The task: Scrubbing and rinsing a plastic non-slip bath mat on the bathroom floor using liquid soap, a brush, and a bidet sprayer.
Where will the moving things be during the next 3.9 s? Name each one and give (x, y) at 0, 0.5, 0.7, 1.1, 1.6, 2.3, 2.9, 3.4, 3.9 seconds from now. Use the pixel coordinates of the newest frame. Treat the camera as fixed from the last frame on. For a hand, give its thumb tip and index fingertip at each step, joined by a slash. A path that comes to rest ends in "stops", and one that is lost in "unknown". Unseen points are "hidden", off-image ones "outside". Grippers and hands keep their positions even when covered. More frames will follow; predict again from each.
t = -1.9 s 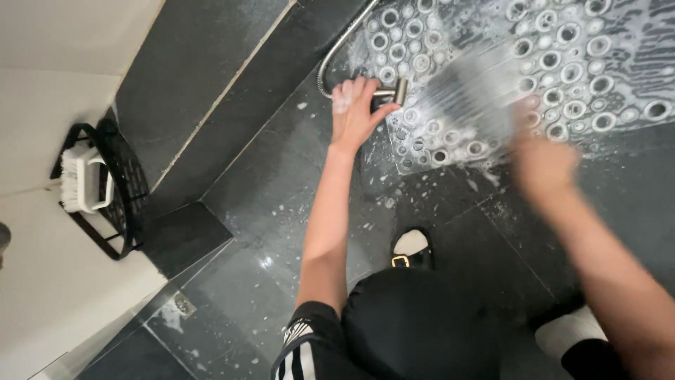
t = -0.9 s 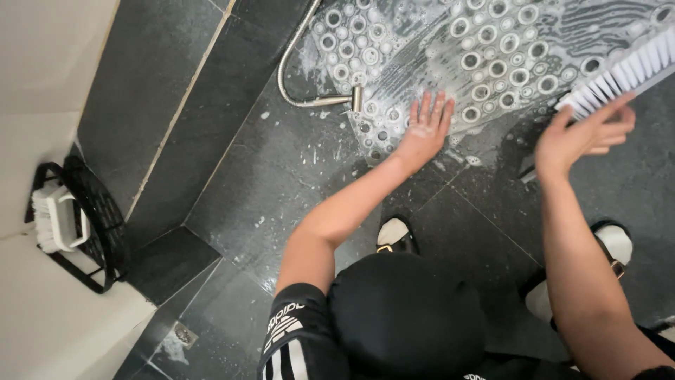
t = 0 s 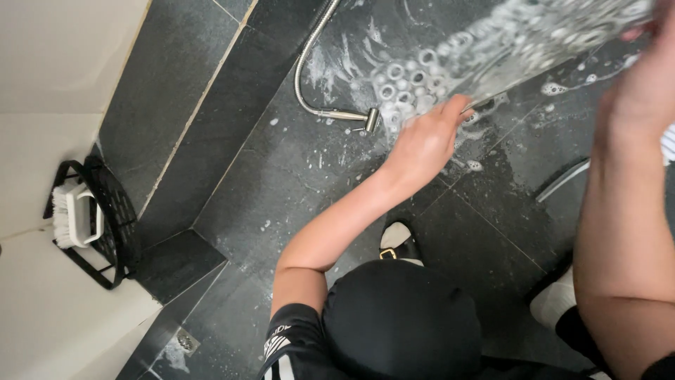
clear plastic non-slip bath mat: (512, 47) (501, 38) (498, 34) (490, 26) (497, 54) (481, 56) (480, 41) stops
long-handled gray brush with white bristles: (580, 169) (580, 169) (580, 169) (580, 169) (620, 80) (501, 51) (506, 1) outside outside

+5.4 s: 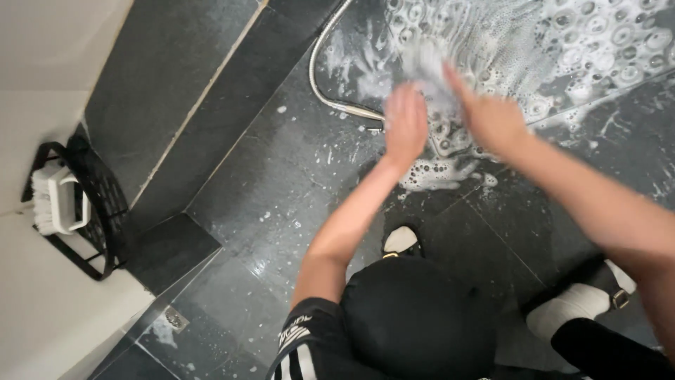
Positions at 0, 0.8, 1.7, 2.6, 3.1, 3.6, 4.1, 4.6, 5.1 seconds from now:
long-handled gray brush with white bristles: (459, 93) (616, 43) (610, 41) (600, 47) (568, 82) (535, 112) (538, 77) (617, 83) (633, 113)
left hand: (426, 105)/(424, 87) (494, 120)/(486, 68) (474, 113)/(483, 90) (568, 65)/(550, 27) (538, 68)/(530, 40) (481, 96)/(473, 67) (498, 100)/(478, 70) (552, 73)/(546, 41) (571, 72)/(578, 28)
right hand: (474, 103)/(455, 61) (607, 68)/(643, 21) (614, 67)/(641, 8) (593, 62)/(618, 52) (564, 104)/(589, 94) (545, 119)/(532, 76) (550, 95)/(529, 46) (622, 108)/(632, 60) (642, 136)/(656, 86)

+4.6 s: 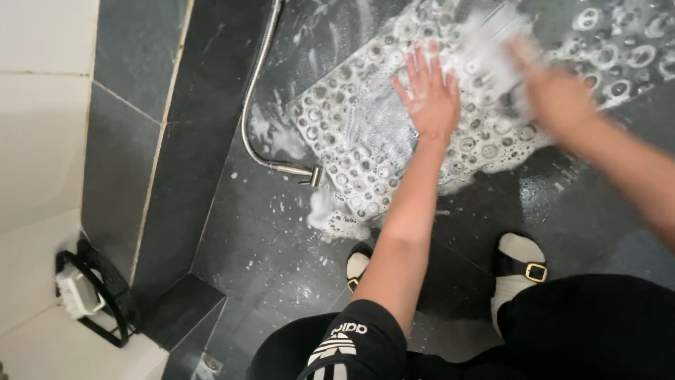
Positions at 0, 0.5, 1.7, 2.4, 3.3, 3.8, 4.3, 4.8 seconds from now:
long-handled gray brush with white bristles: (517, 69) (549, 89) (617, 31) outside (494, 114) (545, 106) (482, 121) (433, 145)
left hand: (453, 78)/(435, 53) (473, 70)/(459, 33) (528, 27)/outside (498, 36)/(473, 13) (423, 105)/(398, 81) (425, 109)/(397, 90) (417, 122)/(397, 100) (371, 149)/(350, 131)
right hand: (534, 89)/(517, 47) (569, 108)/(560, 59) (581, 20)/outside (607, 8)/(605, 2) (504, 101)/(456, 71) (549, 106)/(509, 74) (483, 112)/(437, 95) (438, 132)/(384, 124)

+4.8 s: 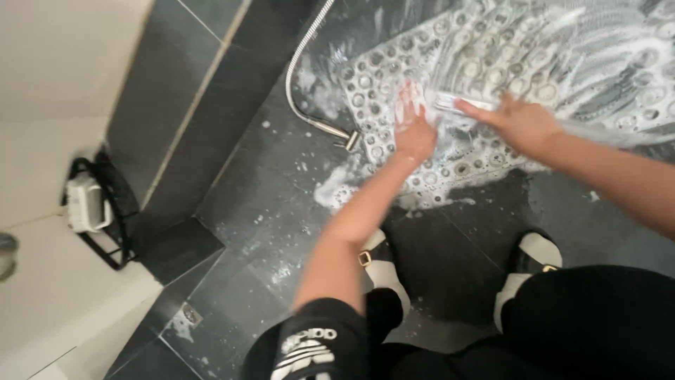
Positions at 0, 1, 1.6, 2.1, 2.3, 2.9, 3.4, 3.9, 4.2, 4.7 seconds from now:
long-handled gray brush with white bristles: (506, 116) (393, 131) (416, 87) (465, 136) (431, 169) (452, 179) (476, 137) (490, 97) (591, 81) (648, 106)
left hand: (430, 113)/(412, 90) (378, 139)/(356, 119) (366, 143)/(340, 123) (361, 139)/(341, 116) (361, 133)/(345, 112) (387, 138)/(378, 111) (431, 128)/(413, 96) (455, 128)/(434, 95) (452, 125)/(430, 91) (491, 103)/(473, 78)
right hand: (514, 104)/(462, 83) (399, 123)/(357, 103) (408, 93)/(370, 72) (453, 142)/(410, 117) (416, 166)/(408, 160) (454, 173)/(414, 154) (483, 140)/(461, 110) (499, 98)/(484, 67) (555, 73)/(553, 71) (625, 109)/(632, 103)

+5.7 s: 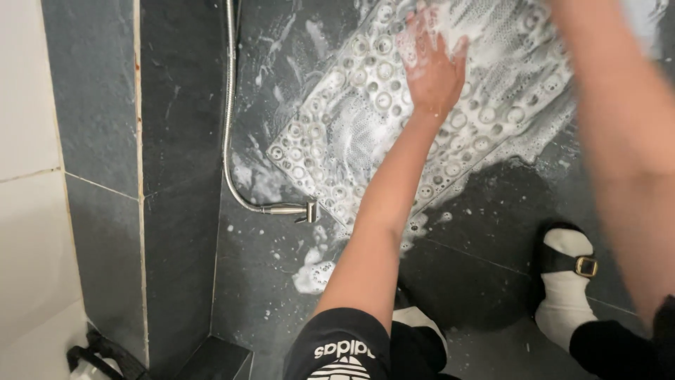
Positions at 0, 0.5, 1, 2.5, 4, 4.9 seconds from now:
long-handled gray brush with white bristles: hidden hidden (582, 13) (495, 101) (436, 143) (449, 134)
left hand: (468, 39)/(435, 22) (455, 11)/outside (438, 26)/(415, 17) (377, 174)/(346, 151) (385, 210)/(354, 190) (369, 206)/(358, 193)

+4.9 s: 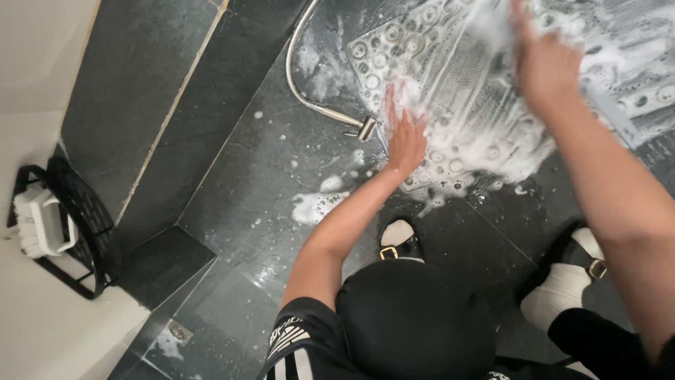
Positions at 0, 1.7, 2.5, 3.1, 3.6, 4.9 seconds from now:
long-handled gray brush with white bristles: (548, 58) (512, 112) (647, 49) outside outside outside
left hand: (419, 118)/(414, 102) (446, 106)/(430, 67) (595, 37)/outside (633, 57)/(630, 5) outside (662, 86)/outside
right hand: (511, 58)/(501, 15) (499, 96)/(494, 59) unknown

